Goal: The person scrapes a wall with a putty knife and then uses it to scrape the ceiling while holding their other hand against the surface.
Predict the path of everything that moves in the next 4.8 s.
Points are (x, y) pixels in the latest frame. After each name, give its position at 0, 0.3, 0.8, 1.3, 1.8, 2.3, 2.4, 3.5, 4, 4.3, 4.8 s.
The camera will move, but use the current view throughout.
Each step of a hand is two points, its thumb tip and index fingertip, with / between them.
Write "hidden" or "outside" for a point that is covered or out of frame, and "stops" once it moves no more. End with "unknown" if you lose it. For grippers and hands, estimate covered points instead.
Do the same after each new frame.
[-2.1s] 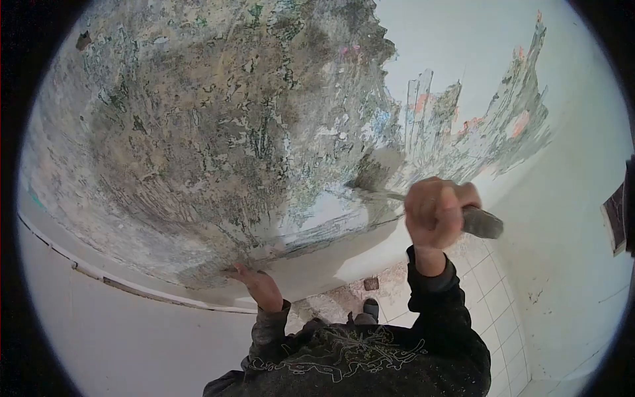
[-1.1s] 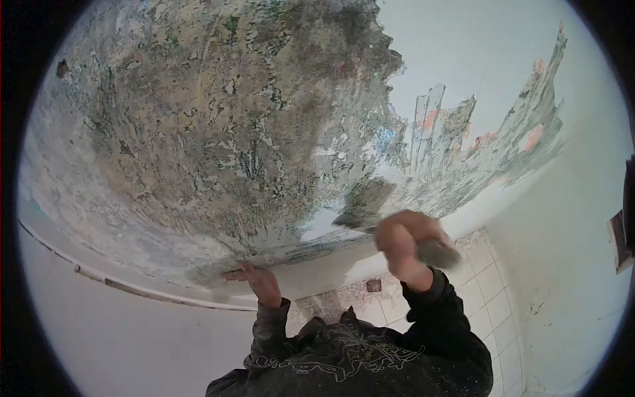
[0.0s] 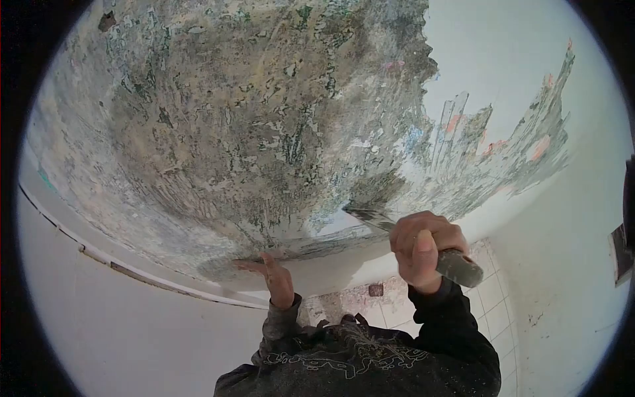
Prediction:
metal putty knife: (405, 236) (403, 239) (412, 235) (430, 239) (450, 259) (436, 260) (390, 222) (372, 231) (374, 244) (342, 256) (352, 251)
left hand: (262, 261)/(243, 261) (266, 261)/(243, 260) (265, 259)/(244, 260) (265, 264)/(259, 252) (261, 257)/(259, 248) (263, 256)/(264, 247) (264, 258)/(269, 251) (273, 260)/(272, 251) (280, 259)/(264, 250) (268, 265)/(241, 262) (273, 263)/(240, 263)
right hand: (413, 237)/(410, 248) (434, 267)/(433, 285) (417, 249)/(431, 269) (447, 279)/(457, 288) (460, 289)/(462, 288) (470, 291)/(463, 291) (396, 226)/(394, 233) (374, 224)/(384, 245) (361, 246)/(364, 245) (345, 275)/(365, 284) (344, 254)/(349, 257)

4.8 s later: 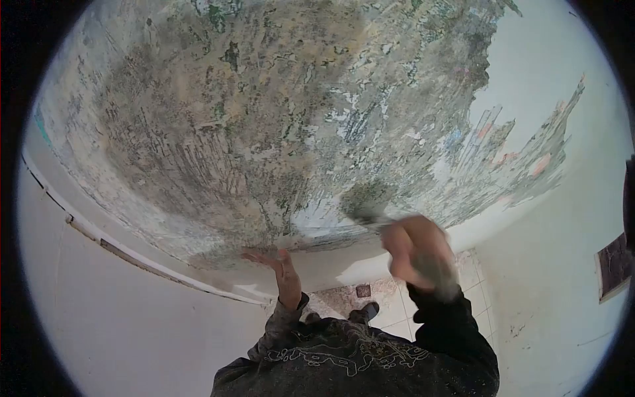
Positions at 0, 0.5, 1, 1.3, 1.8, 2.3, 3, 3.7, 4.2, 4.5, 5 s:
metal putty knife: (397, 238) (421, 236) (439, 244) (434, 235) (436, 234) (445, 246) (457, 258) (430, 237) (426, 241) (447, 262) (430, 259)
left hand: (283, 253)/(246, 251) (286, 252)/(257, 243) (284, 250)/(263, 239) (285, 249)/(265, 238) (284, 249)/(267, 239) (282, 249)/(267, 239) (281, 251)/(265, 237) (277, 245)/(261, 236) (274, 250)/(272, 240) (265, 249)/(268, 243) (262, 250)/(270, 238)
right hand: (390, 240)/(393, 244) (433, 253)/(437, 267) (447, 268)/(436, 270) (454, 259)/(447, 272) (452, 269)/(456, 271) (428, 230)/(420, 236) (460, 298)/(469, 290) (446, 254)/(440, 254) (422, 246)/(425, 258) (459, 272)/(459, 281) (417, 248)/(412, 252)

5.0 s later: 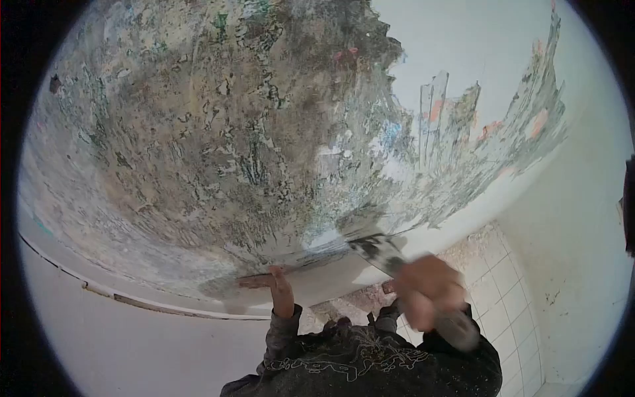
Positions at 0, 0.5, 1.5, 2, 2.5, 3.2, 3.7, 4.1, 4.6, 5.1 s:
metal putty knife: (402, 274) (403, 263) (425, 267) (399, 259) (402, 252) (394, 248) (394, 253) (397, 280) (392, 257) (380, 258)
left hand: (261, 275)/(265, 263) (276, 266)/(272, 258) (267, 274)/(255, 266) (278, 272)/(258, 263) stops
right hand: (382, 266)/(382, 268) (415, 302)/(417, 279) (452, 282)/(443, 294) (397, 275)/(396, 264) (403, 245)/(410, 260) (390, 252)/(391, 262) (393, 251)/(392, 264) (375, 280)/(373, 276) (383, 272)/(384, 270) (375, 257)/(382, 263)

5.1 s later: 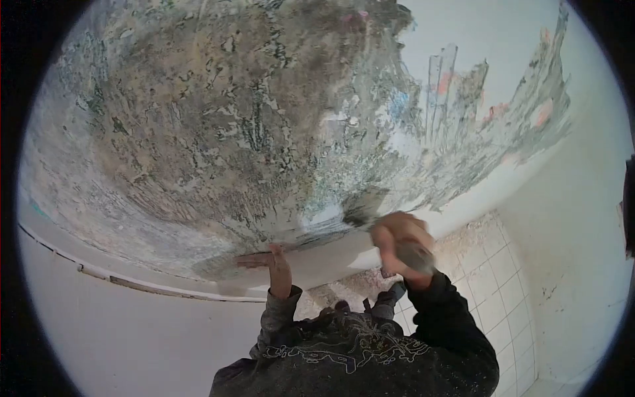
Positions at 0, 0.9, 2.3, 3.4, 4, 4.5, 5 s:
metal putty knife: (384, 234) (365, 263) (359, 250) (370, 241) (366, 238) (352, 236) (372, 245)
left hand: (279, 250)/(266, 240) (339, 245)/(359, 246) (333, 242)/(345, 230) (342, 228)/(367, 228) (338, 224)/(366, 228) (326, 229)/(353, 228) (344, 233)/(368, 240)
right hand: (378, 233)/(386, 240) (387, 294)/(384, 279) (380, 264)/(371, 258) (390, 259)/(380, 251) (388, 262)/(379, 253) (384, 259)/(375, 248) (391, 263)/(386, 256)

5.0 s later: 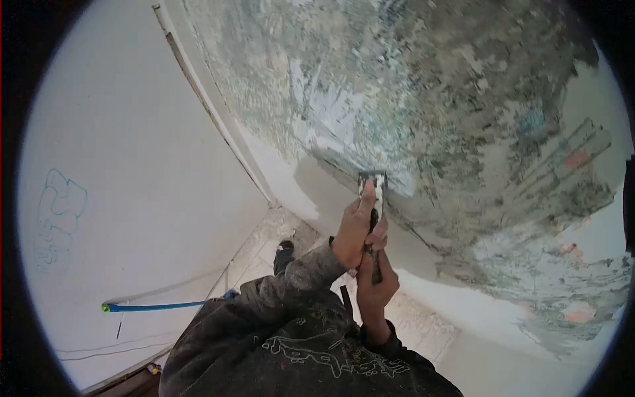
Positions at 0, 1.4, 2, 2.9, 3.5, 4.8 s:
metal putty knife: (374, 223) (373, 232) (361, 211) (330, 192) (328, 190) (323, 193)
left hand: (368, 185)/(377, 215) (360, 193)/(374, 229) (347, 176)/(368, 198) (318, 170)/(344, 184) (320, 165)/(336, 184) (309, 167)/(331, 180)
right hand: (368, 256)/(372, 247) (382, 256)/(380, 232) (371, 231)/(364, 215) (342, 209)/(335, 192) (339, 213)/(329, 201) (333, 202)/(324, 191)

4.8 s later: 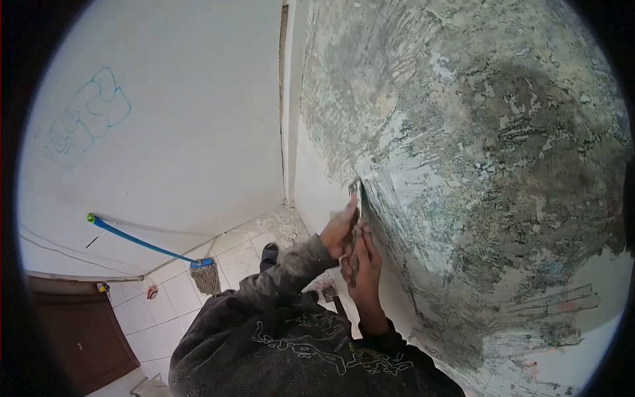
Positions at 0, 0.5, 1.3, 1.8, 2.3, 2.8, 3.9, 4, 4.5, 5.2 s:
metal putty knife: (356, 230) (360, 232) (356, 223) (367, 246) (364, 221) (371, 242) (367, 229) (370, 241) (362, 219) (359, 231)
left hand: (355, 201)/(366, 221) (353, 200)/(367, 221) (357, 195)/(366, 221) (363, 211)/(374, 233) (367, 196)/(377, 221) (370, 209)/(379, 233) (368, 196)/(378, 224) (370, 200)/(380, 226) (361, 183)/(372, 215) (356, 192)/(371, 203)
right hand: (362, 243)/(358, 229) (364, 243)/(363, 227) (360, 240)/(357, 224) (372, 259)/(370, 241) (368, 245)/(364, 230) (369, 259)/(372, 240) (374, 252)/(372, 233) (373, 257)/(374, 237) (369, 240)/(364, 224) (360, 245)/(358, 229)

